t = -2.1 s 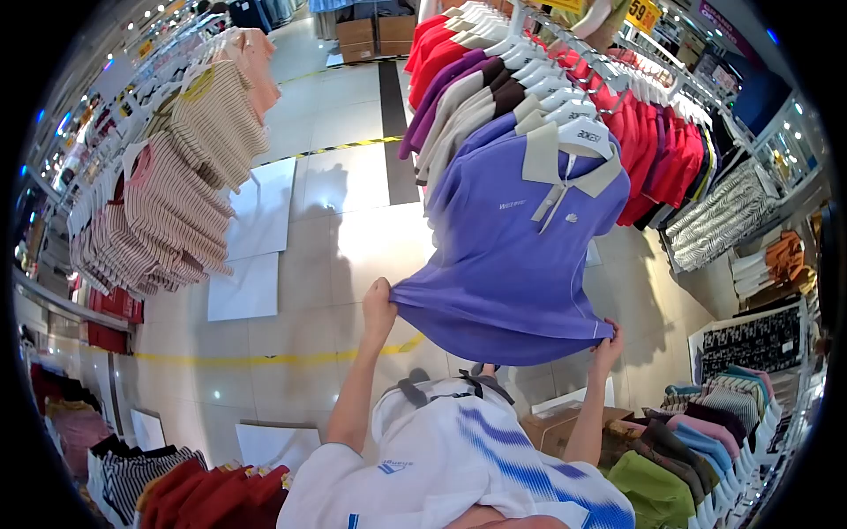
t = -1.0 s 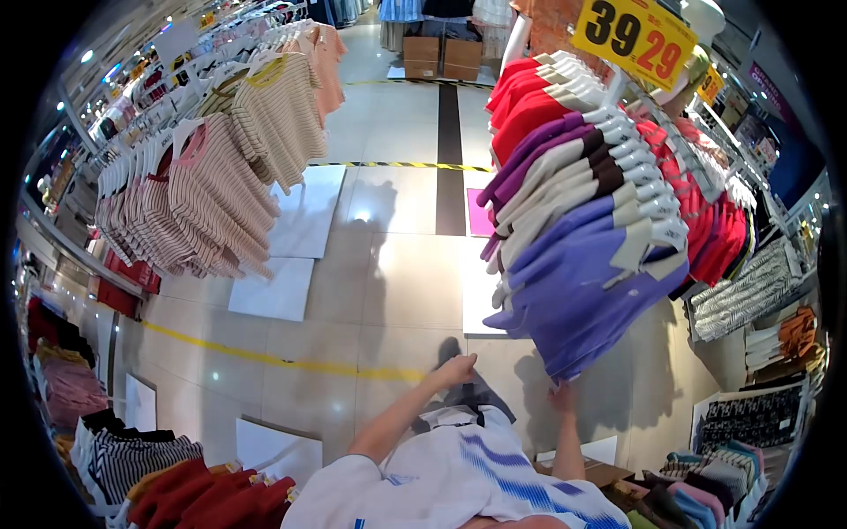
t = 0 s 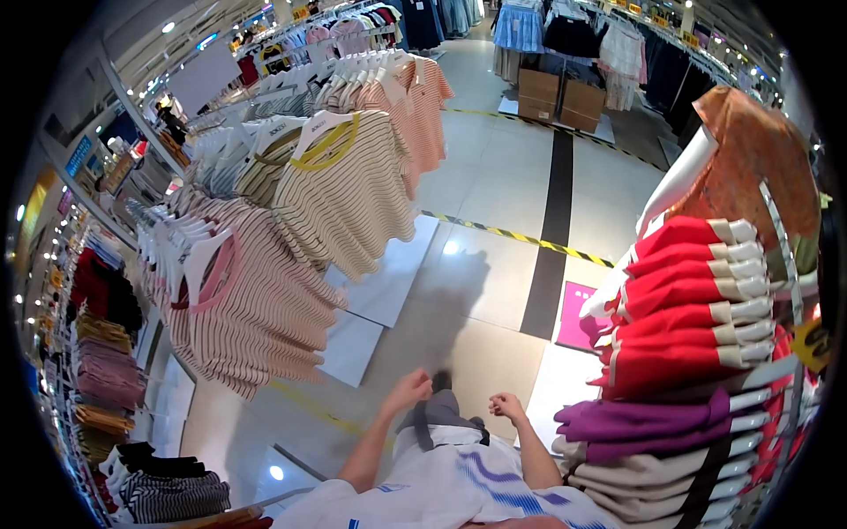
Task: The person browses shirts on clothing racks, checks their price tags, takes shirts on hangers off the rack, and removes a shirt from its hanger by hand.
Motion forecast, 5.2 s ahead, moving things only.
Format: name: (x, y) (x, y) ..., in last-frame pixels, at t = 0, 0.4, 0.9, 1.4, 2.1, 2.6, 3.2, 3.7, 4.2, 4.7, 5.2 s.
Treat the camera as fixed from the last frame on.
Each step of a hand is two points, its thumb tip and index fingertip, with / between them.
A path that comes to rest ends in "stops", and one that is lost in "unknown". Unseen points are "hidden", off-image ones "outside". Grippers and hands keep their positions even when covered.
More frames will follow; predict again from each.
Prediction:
black-and-white striped T-shirt on white hanger: hidden hidden hidden hidden (364, 73) (364, 73) (364, 73) (364, 73) (368, 74) (367, 68) (360, 51)
left hand: (432, 382)/(430, 383) (466, 263)/(464, 267) (445, 195)/(444, 198) (449, 133)/(447, 137) (457, 99)/(452, 104) (454, 89)/(436, 89) (438, 104)/(434, 111) (446, 69)/(450, 66) (390, 56)/(385, 54) stops
right hand: (494, 397)/(490, 399) (543, 356)/(540, 358) (525, 254)/(523, 256) (508, 178)/(506, 181) (447, 80)/(445, 80) (443, 76)/(441, 77) (413, 62)/(412, 64) (385, 51)/(370, 49) (364, 67)/(354, 67) (350, 57)/(343, 58) (346, 37)/(339, 42)

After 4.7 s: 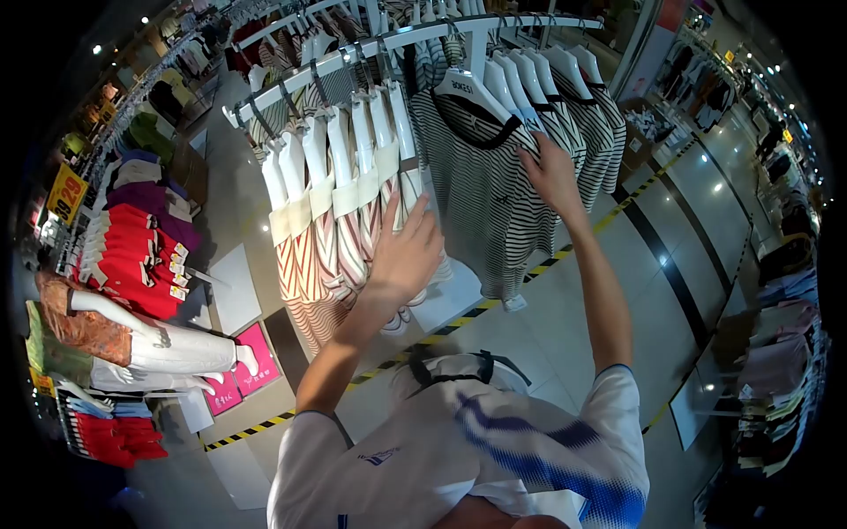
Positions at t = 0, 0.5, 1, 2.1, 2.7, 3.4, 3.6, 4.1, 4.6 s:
black-and-white striped T-shirt on white hanger: (479, 192) (541, 178) (624, 224) (575, 217) (583, 226) (533, 212) (533, 206) (541, 201) (551, 210)
left hand: (439, 256)/(432, 232) (454, 247)/(444, 221) (562, 167)/(538, 144) (560, 165)/(518, 172) (564, 171)/(536, 159) (472, 94)/(433, 73) (429, 95)/(373, 64) (441, 105)/(376, 77) (413, 101)/(312, 67)
right hand: (521, 148)/(532, 135) (620, 145)/(611, 133) (697, 178)/(679, 162) (654, 184)/(645, 185) (665, 175)/(652, 168) (581, 266)/(578, 265) (586, 272)/(581, 269) (591, 267)/(597, 270) (612, 254)/(601, 260)

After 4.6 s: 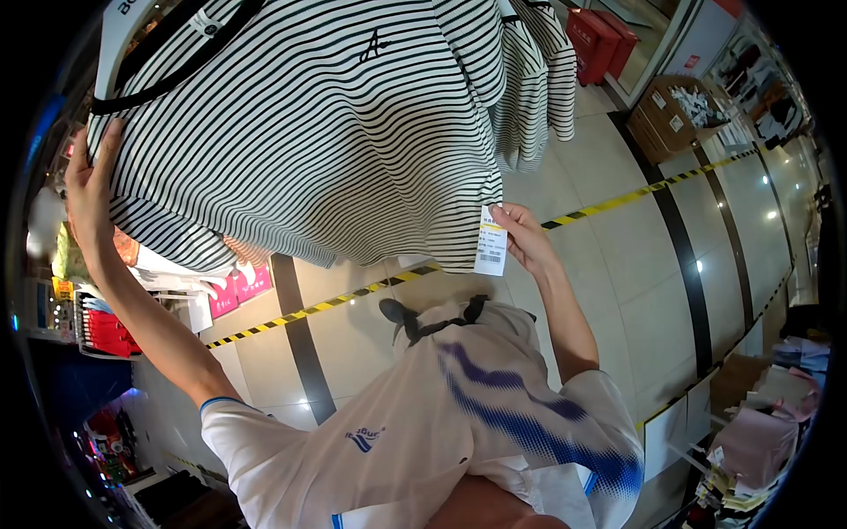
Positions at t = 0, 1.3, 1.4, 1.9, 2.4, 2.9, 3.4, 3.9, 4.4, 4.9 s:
black-and-white striped T-shirt on white hanger: (331, 139) (341, 131) (356, 140) (398, 172) (405, 168) (410, 167) (414, 191) (469, 189) (495, 187) (502, 200)
left hand: (110, 131)/(101, 120) (125, 123)/(111, 113) (138, 127)/(129, 111) (212, 130)/(211, 113) (251, 115)/(236, 118) (273, 120)/(257, 111) (325, 154)/(297, 129) (339, 208)/(335, 213) (338, 206)/(341, 215) (342, 207)/(343, 203)
right hand: (494, 207)/(480, 212) (485, 211)/(489, 219) (488, 211)/(493, 220) (492, 223)/(498, 228) (508, 213)/(514, 231) (601, 191)/(598, 186) (569, 141)/(585, 130) (626, 174)/(634, 162) (647, 191)/(656, 185) (653, 201)/(660, 202)

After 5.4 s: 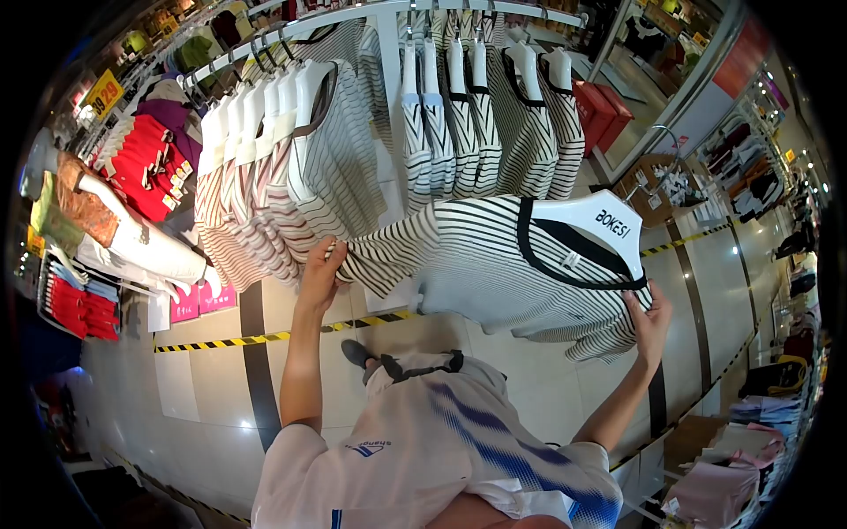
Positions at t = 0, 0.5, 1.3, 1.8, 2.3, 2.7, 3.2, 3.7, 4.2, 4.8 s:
black-and-white striped T-shirt on white hanger: (510, 278) (486, 275) (457, 276) (414, 306) (268, 270) (284, 279) (281, 280) (280, 274) (284, 279) (296, 289)
left hand: (342, 244)/(343, 253) (320, 247)/(329, 244) (305, 266)/(279, 248) (268, 191)/(233, 147) (84, 156)/(54, 160) (57, 199)/(59, 177) (56, 202)/(51, 194) (70, 196)/(58, 198) (73, 192)/(62, 191) (76, 195)/(65, 192)
right hand: (628, 290)/(633, 291) (615, 273)/(619, 273) (578, 241)/(587, 230) (475, 309)/(456, 247) (383, 355)/(372, 334) (435, 343)/(407, 344) (430, 343)/(411, 343) (443, 307)/(420, 318) (448, 317)/(431, 314) (468, 311)/(441, 316)

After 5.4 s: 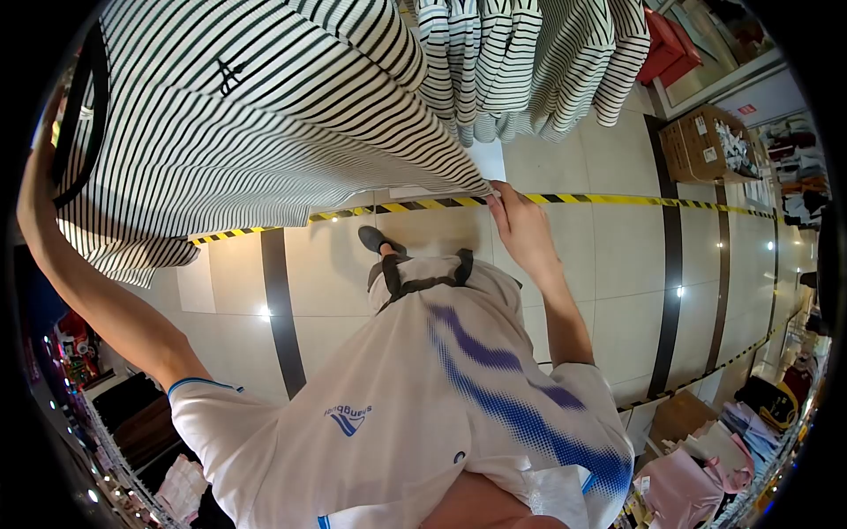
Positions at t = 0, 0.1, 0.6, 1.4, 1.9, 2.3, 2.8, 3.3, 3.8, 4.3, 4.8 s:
black-and-white striped T-shirt on white hanger: (251, 139) (255, 137) (244, 138) (250, 143) (334, 174) (392, 220) (391, 179) (351, 151) (442, 261) (559, 223) (399, 295)
right hand: (493, 205)/(499, 182) (493, 205)/(495, 179) (468, 222)/(472, 190) (475, 226)/(482, 203) (593, 161)/(638, 96) (526, 168)/(532, 137) (577, 120)/(588, 109) (560, 115)/(576, 93) (622, 58)/(633, 44) outside (268, 127)/(263, 117)

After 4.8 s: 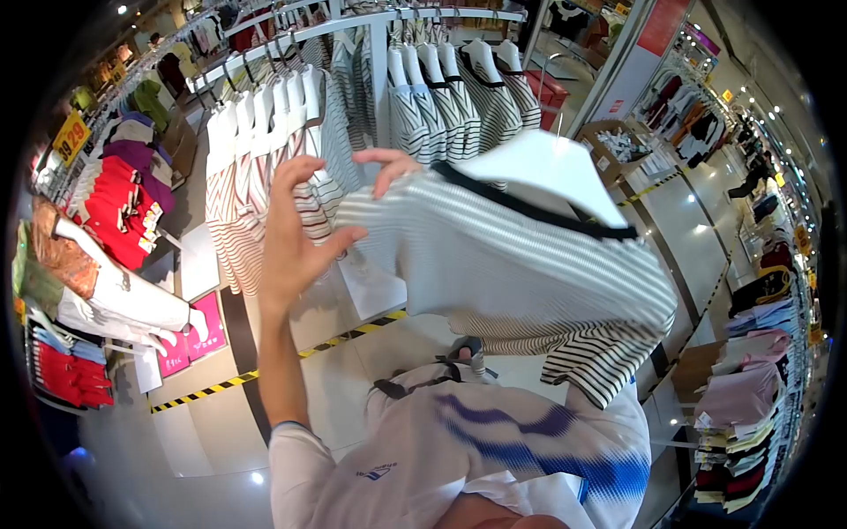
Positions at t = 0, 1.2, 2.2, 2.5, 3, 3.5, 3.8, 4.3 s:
black-and-white striped T-shirt on white hanger: (510, 271) (380, 387) (408, 296) (401, 281) (394, 293) (366, 296) (347, 284) (386, 236)
left hand: (359, 220)/(323, 172) (332, 463)/(321, 457) (288, 355)/(290, 350) (267, 336)/(278, 339) (284, 346)/(282, 331) (367, 380)/(353, 359) (378, 348)/(365, 330) (430, 267)/(414, 263)
right hand: (397, 195)/(381, 192) (538, 347)/(548, 326) (589, 243)/(593, 224) (568, 226)/(568, 211) (506, 228)/(508, 213) (406, 209)/(398, 194) (381, 203)/(363, 172) (464, 296)/(454, 245)

